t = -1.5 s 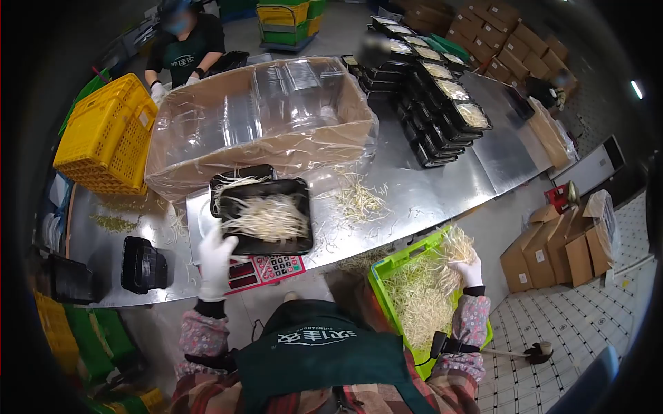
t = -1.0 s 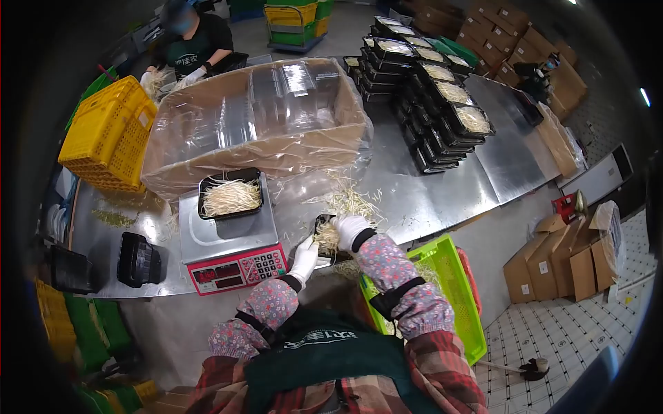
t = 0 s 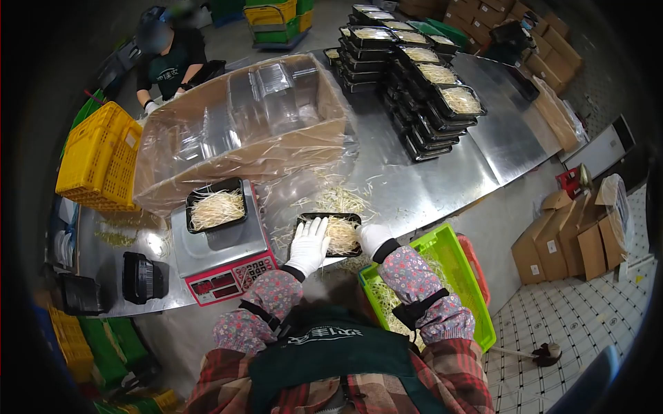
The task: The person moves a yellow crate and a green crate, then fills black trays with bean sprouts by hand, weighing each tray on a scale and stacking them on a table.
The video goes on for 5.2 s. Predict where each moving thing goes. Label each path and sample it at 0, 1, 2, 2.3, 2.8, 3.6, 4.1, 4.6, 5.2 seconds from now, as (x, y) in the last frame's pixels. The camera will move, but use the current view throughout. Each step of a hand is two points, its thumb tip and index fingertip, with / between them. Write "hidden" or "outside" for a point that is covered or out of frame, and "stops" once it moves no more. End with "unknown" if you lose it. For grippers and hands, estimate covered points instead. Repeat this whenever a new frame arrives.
black plastic tray: (329, 235) (330, 234) (330, 236) (332, 234) (327, 236) (329, 235) (333, 235) (333, 234) (151, 277)
right hand: (363, 237)/(363, 237) (350, 257)/(357, 234) (347, 236)/(346, 223) (339, 249)/(340, 217) (338, 235)/(341, 214) (345, 237)/(361, 218) (357, 227)/(361, 211) (357, 219)/(357, 204) (396, 222)/(394, 216)

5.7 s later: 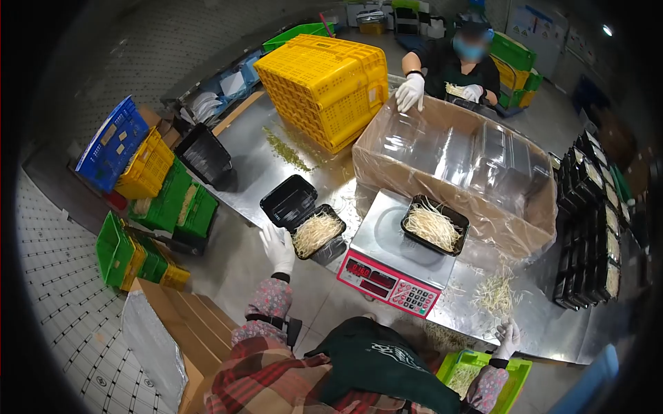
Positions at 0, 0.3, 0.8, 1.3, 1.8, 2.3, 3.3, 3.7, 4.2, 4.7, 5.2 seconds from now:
black plastic tray: (288, 201) (290, 197) (476, 221) (523, 325) (519, 320) (519, 320) (519, 320) (519, 320) (507, 396) (475, 407) (505, 372)
handful of bean sprouts: hidden hidden hidden hidden hidden hidden hidden outside outside (476, 407) (498, 366)
left hand: (288, 233)/(272, 222) (283, 218)/(281, 213) (449, 258)/(454, 254) (510, 361)/(528, 361) outside (443, 413)/outside (518, 372)/(522, 368) (514, 299)/(511, 284) (513, 375)/(521, 372) (480, 392)/(485, 391) (497, 359)/(506, 351)
right hand: (510, 325)/(510, 319) (506, 341)/(508, 335) (469, 403)/(472, 399) outside outside outside (459, 402)/(471, 412) outside outside outside (471, 393)/(482, 394)

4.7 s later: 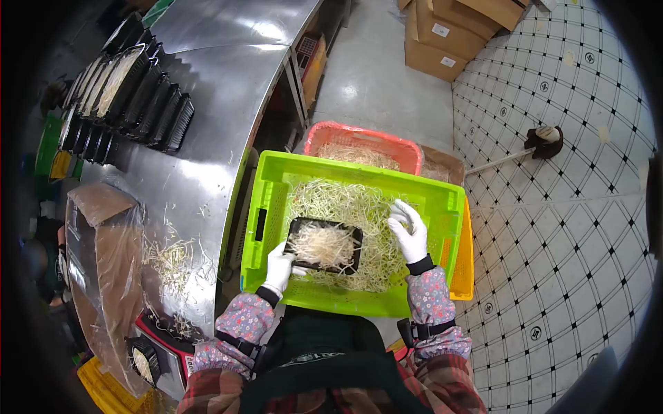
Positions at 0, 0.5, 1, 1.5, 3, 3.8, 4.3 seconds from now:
black plastic tray: (324, 246) (241, 256) (228, 263) (238, 267) (329, 255) (256, 295) (202, 320)
handful of bean sprouts: (324, 245) (241, 257) (229, 265) (240, 268) hidden hidden hidden
left hand: (294, 255)/(297, 239) (223, 277)/(215, 258) (212, 286)/(206, 270) (217, 288)/(212, 271) (294, 272)/(293, 249) (239, 320)/(230, 297) (190, 345)/(179, 327)
right hand: (381, 228)/(391, 206) (317, 234)/(322, 209) (310, 222)/(311, 199) (352, 259)/(346, 231) (365, 261)/(372, 223) (231, 321)/(216, 309) (155, 323)/(150, 310)

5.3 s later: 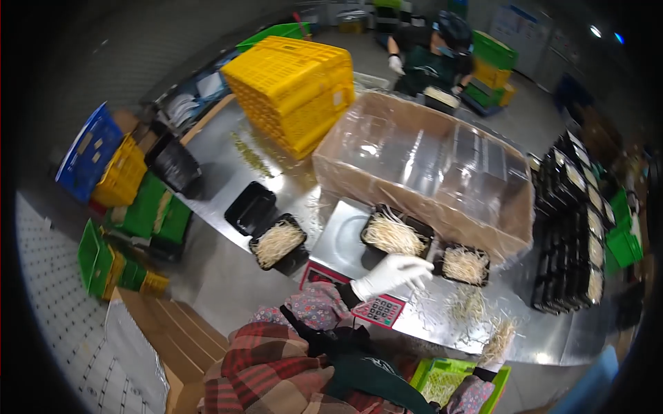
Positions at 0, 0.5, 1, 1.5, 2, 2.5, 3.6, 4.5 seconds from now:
black plastic tray: (250, 208) (246, 205) (414, 249) (485, 344) (515, 328) stops
lime green crate: (458, 387) (458, 387) (458, 387) (458, 387) (429, 411) outside outside outside
handful of bean sprouts: (499, 339) (497, 320) (525, 323) (479, 340) (514, 325) stops
left hand: (418, 269)/(426, 265) (247, 227)/(245, 222) (379, 280)/(393, 279) (473, 348)/(478, 351) (490, 369)/(504, 365) (478, 397)/(473, 390) (496, 382)/(487, 385) (468, 405)/(480, 400)
right hand: (511, 332)/(508, 321) (506, 315)/(502, 303) (540, 334)/(545, 322) (493, 406)/(505, 402) outside outside outside outside

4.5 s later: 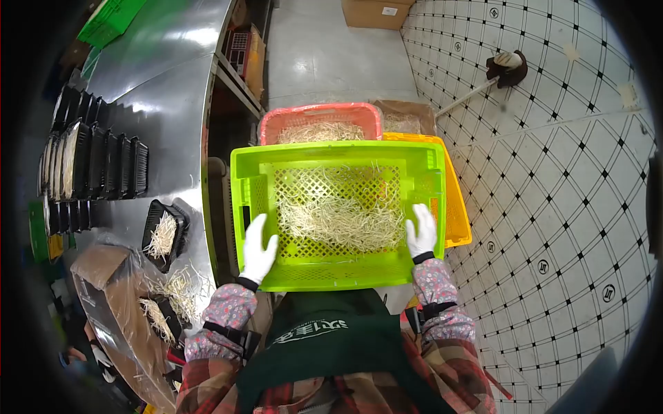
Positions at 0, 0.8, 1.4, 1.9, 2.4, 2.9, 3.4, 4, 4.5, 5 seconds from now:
black plastic tray: (163, 235) (163, 235) (163, 235) (161, 214) (304, 220) (311, 228) (254, 220) (216, 243) (237, 238) (284, 233)
handful of bean sprouts: (162, 236) (162, 236) (162, 236) (161, 215) hidden hidden hidden hidden hidden hidden
handful of bean sprouts: hidden (344, 214) (356, 216) (385, 205) (307, 221) hidden hidden hidden hidden hidden
left hand: (275, 238)/(263, 217) (307, 231)/(307, 221) (149, 275)/(165, 275) (156, 250)/(158, 246) (269, 236)/(269, 220) (276, 249)/(275, 234) (228, 255)/(226, 240) (205, 283)/(199, 273) (219, 275)/(214, 263) (253, 258)/(249, 244)
right hand: (407, 224)/(417, 208) (330, 232)/(359, 206) (359, 222)/(366, 209) (385, 207)/(389, 191) (323, 237)/(319, 214) (316, 251)/(310, 239) (383, 201)/(385, 195) (335, 183)/(354, 166) (354, 232)/(345, 219) (379, 213)/(379, 199)

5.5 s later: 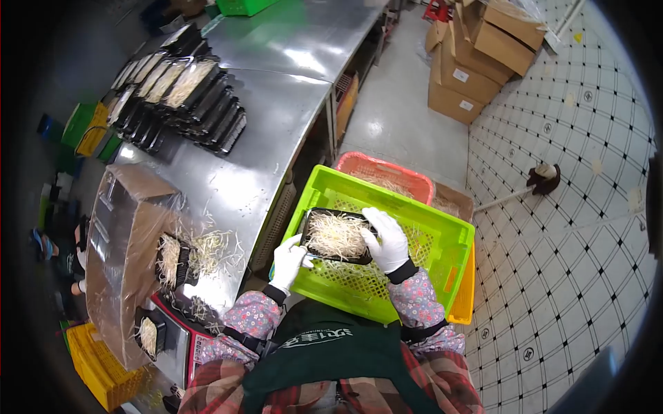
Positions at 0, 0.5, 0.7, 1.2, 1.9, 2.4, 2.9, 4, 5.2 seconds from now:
black plastic tray: (172, 261) (172, 261) (172, 261) (170, 261) (184, 266) (209, 275) (211, 275) (182, 406) (159, 398)
black plastic tray: (338, 236) (268, 218) (206, 203) (187, 205) stops
left hand: (305, 249)/(305, 237) (239, 252)/(238, 240) (198, 241)/(195, 232) (171, 278)/(185, 276) (187, 294)/(189, 292) (211, 299)/(217, 297) (209, 301)/(203, 291) outside/(195, 411) (243, 250)/(229, 233)
right hand: (359, 237)/(362, 214) (296, 241)/(288, 220) (304, 237)/(296, 223) (285, 233)/(282, 222) (207, 241)/(202, 218) (216, 281)/(206, 268) (215, 284)/(220, 281) (164, 326)/(158, 321) (389, 236)/(387, 233)

